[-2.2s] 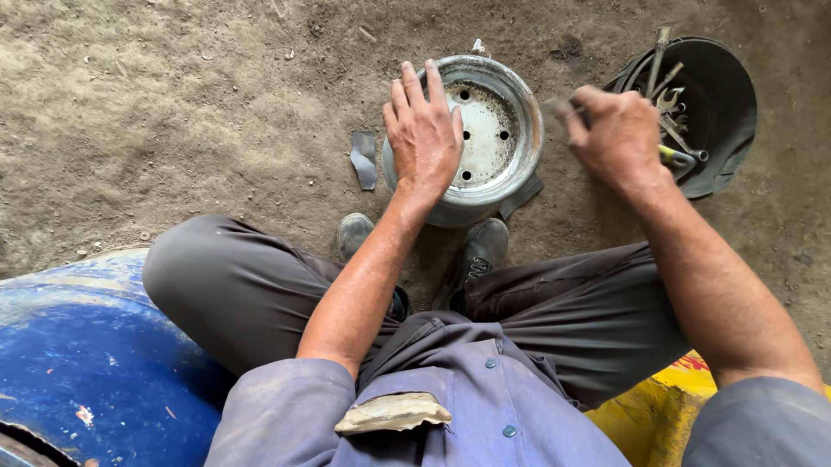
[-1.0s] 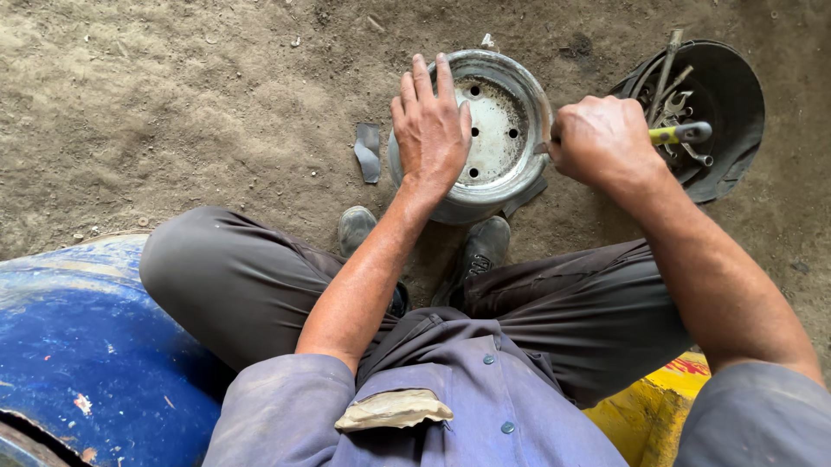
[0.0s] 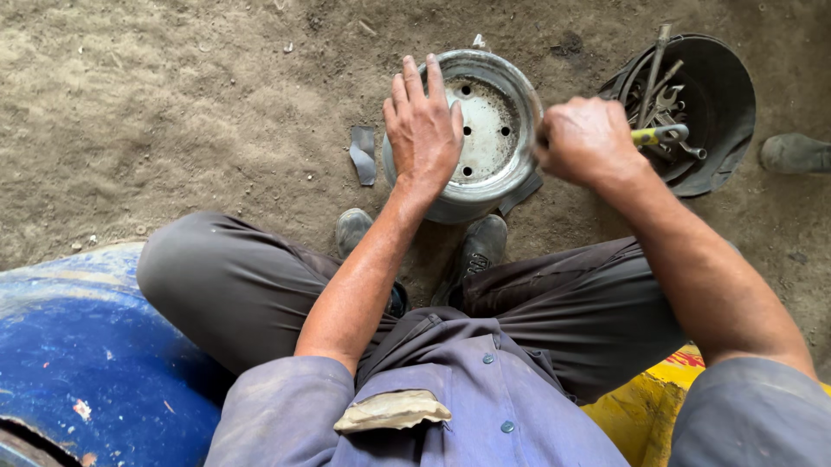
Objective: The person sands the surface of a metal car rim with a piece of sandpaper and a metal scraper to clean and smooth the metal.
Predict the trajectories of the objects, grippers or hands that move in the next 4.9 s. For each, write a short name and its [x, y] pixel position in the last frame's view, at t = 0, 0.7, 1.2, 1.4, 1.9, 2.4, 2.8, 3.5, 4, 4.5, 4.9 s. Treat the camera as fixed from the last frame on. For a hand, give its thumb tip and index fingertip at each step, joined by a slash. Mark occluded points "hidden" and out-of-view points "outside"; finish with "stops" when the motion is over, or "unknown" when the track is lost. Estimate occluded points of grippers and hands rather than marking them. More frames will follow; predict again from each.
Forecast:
yellow-handled metal scraper with sandpaper: [614, 140] [614, 143] [606, 161] [599, 165] [599, 164] [597, 160] [598, 162] [583, 177] [611, 153] [592, 161] [604, 153]
right hand: [542, 138]/[558, 146] [553, 129]/[548, 130] [525, 170]/[526, 154] [517, 169]/[524, 157] [519, 170]/[525, 151] [522, 167]/[524, 152] [518, 169]/[525, 152] [521, 164]/[521, 151] [536, 158]/[538, 152] [528, 166]/[525, 153] [541, 140]/[536, 139]

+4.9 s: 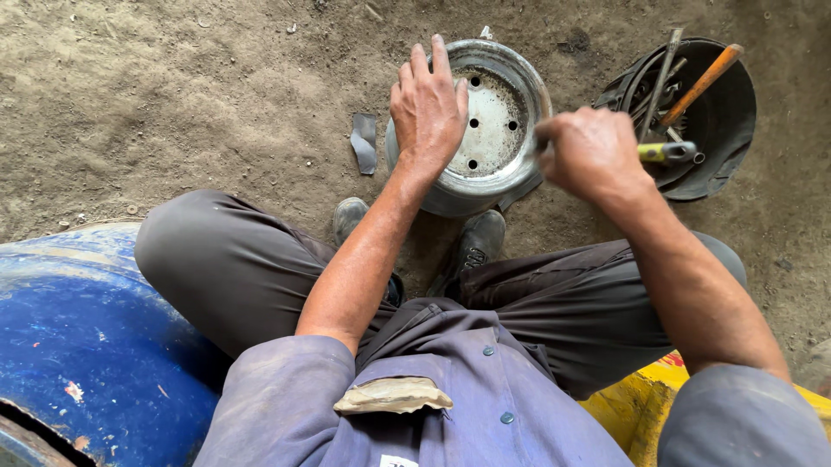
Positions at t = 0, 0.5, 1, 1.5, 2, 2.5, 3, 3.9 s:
silver metal wheel rim: [471, 125] [472, 125] [472, 124] [476, 128] [478, 129] [496, 135] [483, 133] [476, 126]
yellow-handled metal scraper with sandpaper: [615, 153] [624, 135] [621, 150] [608, 172] [578, 152] [612, 106] [623, 148] [628, 125]
left hand: [462, 82]/[430, 37] [461, 82]/[431, 37] [462, 82]/[428, 36] [453, 73]/[436, 45] [437, 71]/[431, 60] [453, 130]/[421, 119] [447, 82]/[435, 79] [447, 102]/[446, 54]
right hand: [552, 136]/[547, 135] [550, 119]/[560, 127] [554, 133]/[543, 131] [545, 144]/[563, 142] [546, 136]/[542, 148] [553, 84]/[570, 86] [568, 117]/[583, 124] [557, 111]/[567, 121]

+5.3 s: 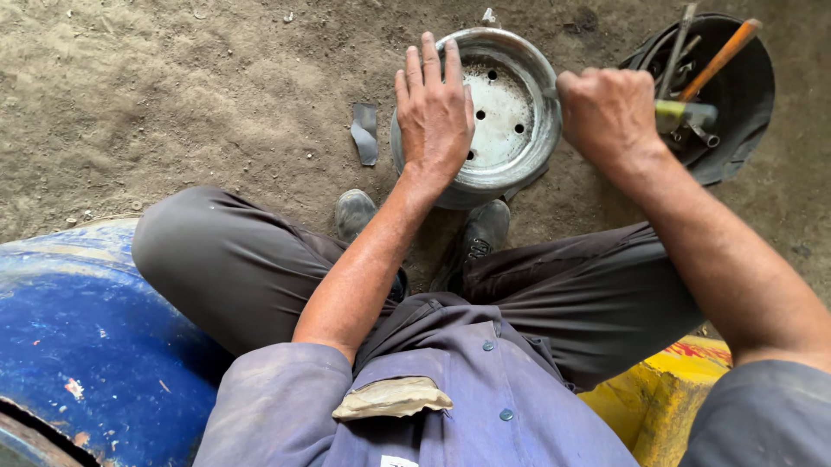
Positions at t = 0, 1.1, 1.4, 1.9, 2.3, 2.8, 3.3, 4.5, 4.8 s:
yellow-handled metal scraper with sandpaper: [635, 105] [637, 121] [632, 105] [643, 113] [640, 120] [635, 129] [633, 148] [590, 178] [605, 176]
right hand: [572, 85]/[585, 109] [571, 113]/[569, 122] [565, 85]/[580, 103] [568, 94]/[578, 110] [567, 102]/[574, 111] [562, 118]/[563, 113] [559, 141]/[563, 142] [522, 167]/[527, 146] [540, 155]/[543, 137]

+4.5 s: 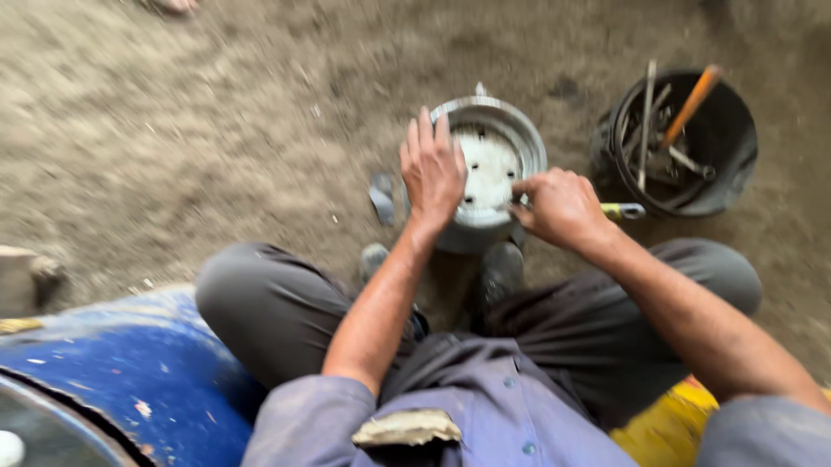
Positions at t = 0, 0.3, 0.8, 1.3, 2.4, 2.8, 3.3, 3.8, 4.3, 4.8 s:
silver metal wheel rim: [475, 170] [472, 180] [481, 190] [495, 199] [511, 176] [526, 166] [502, 177] [515, 186] [501, 182] [500, 183]
yellow-handled metal scraper with sandpaper: [575, 209] [591, 206] [576, 229] [577, 257] [583, 238] [564, 199] [582, 220] [605, 166] [616, 195] [636, 184]
left hand: [457, 143]/[438, 112] [454, 148]/[435, 119] [464, 161]/[445, 130] [463, 170]/[444, 141] [453, 152]/[445, 135] [453, 150]/[460, 136] [473, 132]/[473, 116] [461, 179]/[442, 158] [458, 153]/[447, 129] [471, 156]/[468, 127]
right hand: [513, 206]/[516, 188] [529, 194]/[529, 179] [538, 198]/[544, 196] [545, 217]/[557, 216] [557, 221]/[561, 203] [521, 186]/[526, 175] [553, 196]/[554, 201] [570, 141]/[569, 140] [574, 183]/[605, 183] [576, 180]/[587, 174]

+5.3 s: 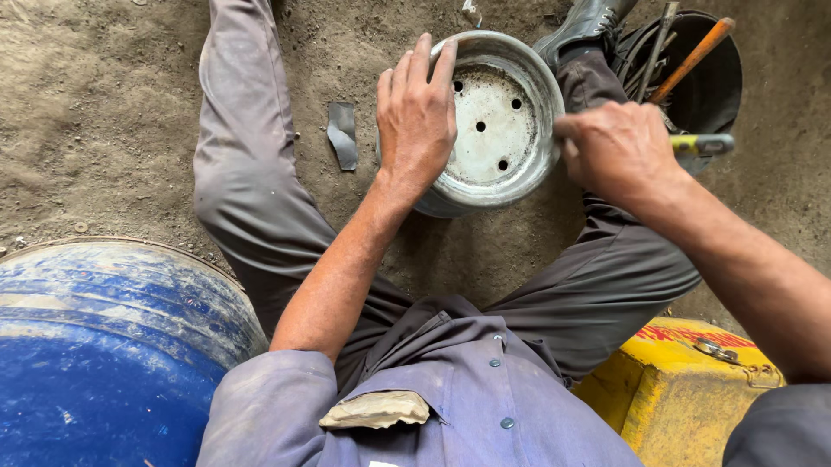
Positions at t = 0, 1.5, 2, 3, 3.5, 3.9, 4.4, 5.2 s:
yellow-handled metal scraper with sandpaper: [643, 143] [643, 140] [606, 136] [641, 126] [631, 160] [636, 170] stops
left hand: [441, 86]/[445, 42] [440, 85]/[440, 45] [455, 95]/[459, 45] [447, 90]/[441, 43] stops
right hand: [569, 140]/[564, 139] [569, 144]/[562, 135] [554, 119]/[562, 131] [567, 131]/[563, 124] [573, 154]/[556, 151] [566, 159]/[555, 156] [557, 161]/[553, 160] [555, 165]/[552, 157]

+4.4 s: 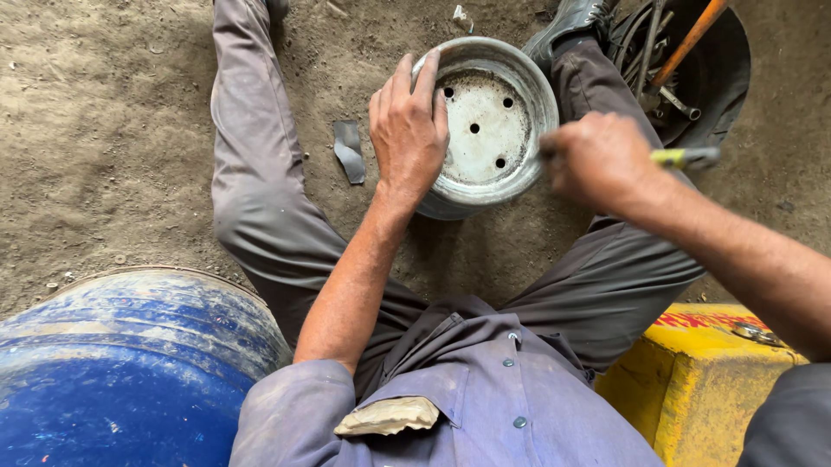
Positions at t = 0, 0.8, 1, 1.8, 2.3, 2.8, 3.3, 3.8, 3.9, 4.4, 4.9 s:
silver metal wheel rim: [474, 127] [474, 130] [472, 131] [476, 130] [496, 146] [479, 129] [453, 135] [439, 123] [442, 121] [450, 119] [450, 114]
yellow-handled metal scraper with sandpaper: [627, 157] [630, 154] [616, 165] [627, 155] [610, 186] [642, 161] [572, 131] [567, 104] [567, 101] [613, 109] [609, 95]
left hand: [437, 96]/[426, 55] [439, 98]/[428, 58] [439, 97]/[426, 58] [441, 93]/[431, 53] [469, 109]/[462, 69] [427, 85]/[419, 64] [386, 106]/[372, 70] [370, 132]/[349, 107] [380, 139]/[352, 112] [405, 90]/[374, 54] [386, 90]/[371, 50]
right hand: [552, 154]/[548, 153] [550, 157]/[547, 150] [539, 167]/[537, 153] [550, 162]/[538, 150] [558, 197]/[549, 184] [565, 133]/[581, 109] [525, 111]/[524, 116] [549, 67]/[534, 84] [537, 72]/[536, 75] [536, 92]/[542, 97] [533, 100]/[538, 106]

